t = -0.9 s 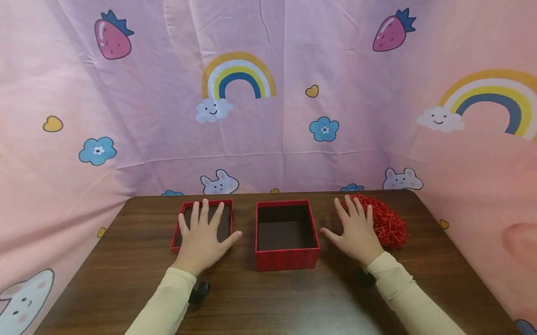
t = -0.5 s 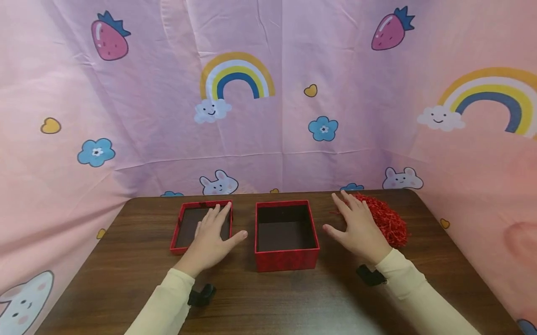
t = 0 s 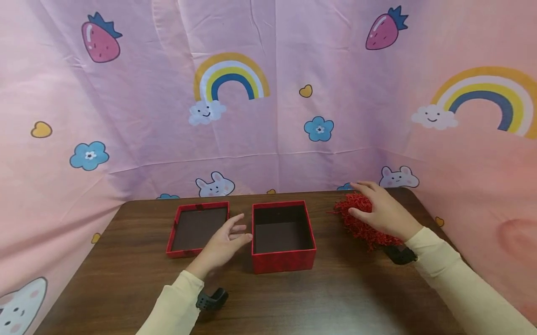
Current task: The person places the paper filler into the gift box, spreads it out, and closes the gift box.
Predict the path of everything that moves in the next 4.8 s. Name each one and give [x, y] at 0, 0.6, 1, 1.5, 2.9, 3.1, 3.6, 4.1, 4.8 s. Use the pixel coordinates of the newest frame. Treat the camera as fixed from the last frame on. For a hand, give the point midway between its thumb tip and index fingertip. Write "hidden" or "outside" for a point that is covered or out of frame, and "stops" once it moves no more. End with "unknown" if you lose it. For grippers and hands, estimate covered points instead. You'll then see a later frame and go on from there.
clump of red shredded paper: [366, 221] [369, 217] [367, 218] [366, 216] [370, 199] [371, 190] [374, 172] [376, 151] [365, 165]
right hand: [341, 196] [365, 208] [364, 213] [363, 208] [365, 181] [365, 175] [368, 154] [369, 132] [359, 148]

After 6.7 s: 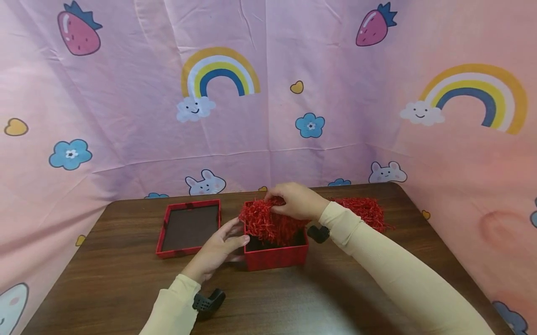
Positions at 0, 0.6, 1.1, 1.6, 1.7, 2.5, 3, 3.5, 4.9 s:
clump of red shredded paper: [271, 221] [274, 233] [271, 233] [269, 234] [269, 234] [269, 234] [274, 233] stops
clump of red shredded paper: [363, 212] [363, 212] [363, 212] [363, 212] [363, 212] [363, 212] [363, 212] [351, 218] [352, 216]
right hand: [260, 206] [262, 218] [272, 234] [260, 231] [258, 226] [264, 230] [307, 211] [338, 205] [353, 215]

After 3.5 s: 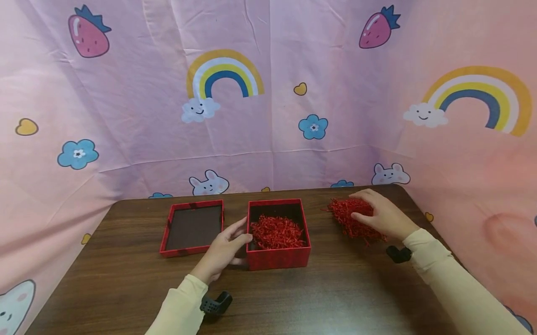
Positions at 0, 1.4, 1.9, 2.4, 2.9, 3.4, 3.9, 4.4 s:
clump of red shredded paper: [354, 218] [354, 217] [351, 220] [355, 217] [360, 207] [364, 196] [367, 185] [363, 179]
right hand: [341, 206] [356, 216] [356, 221] [359, 214] [364, 203] [369, 193] [371, 182] [367, 176]

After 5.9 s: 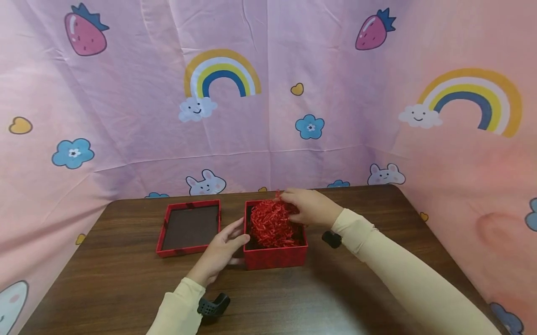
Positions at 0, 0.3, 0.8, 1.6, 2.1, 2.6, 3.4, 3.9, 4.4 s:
clump of red shredded paper: [273, 220] [262, 222] [268, 227] [264, 231] [264, 234] [267, 228] [273, 229] stops
right hand: [275, 210] [263, 215] [265, 217] [257, 242] [253, 230] [256, 247] [294, 212] [296, 215] [292, 217]

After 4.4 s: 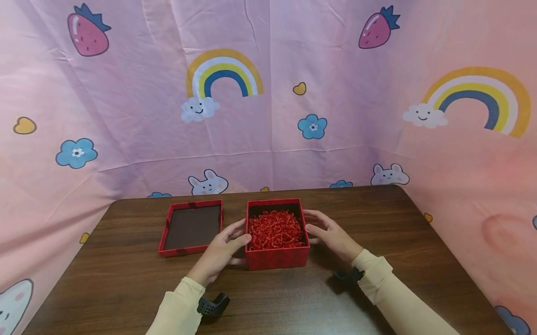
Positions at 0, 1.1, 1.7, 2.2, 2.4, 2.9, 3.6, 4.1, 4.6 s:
red gift box lid with bow: [192, 227] [192, 227] [192, 227] [193, 227] [194, 227] [199, 228] [205, 201] [234, 194] [261, 198]
left hand: [241, 227] [228, 216] [150, 211] [159, 225] [158, 227] [163, 232] [169, 206] [197, 196] [224, 196]

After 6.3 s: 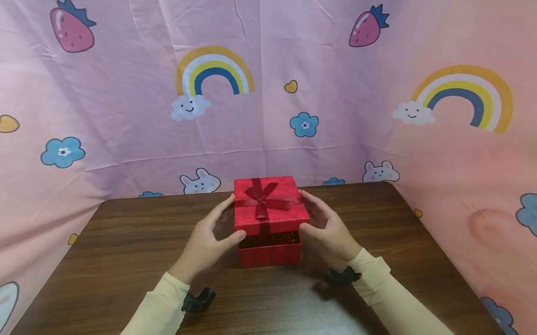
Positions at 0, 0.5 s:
red gift box lid with bow: [268, 203] [268, 214]
left hand: [230, 212] [232, 227]
right hand: [292, 208] [289, 219]

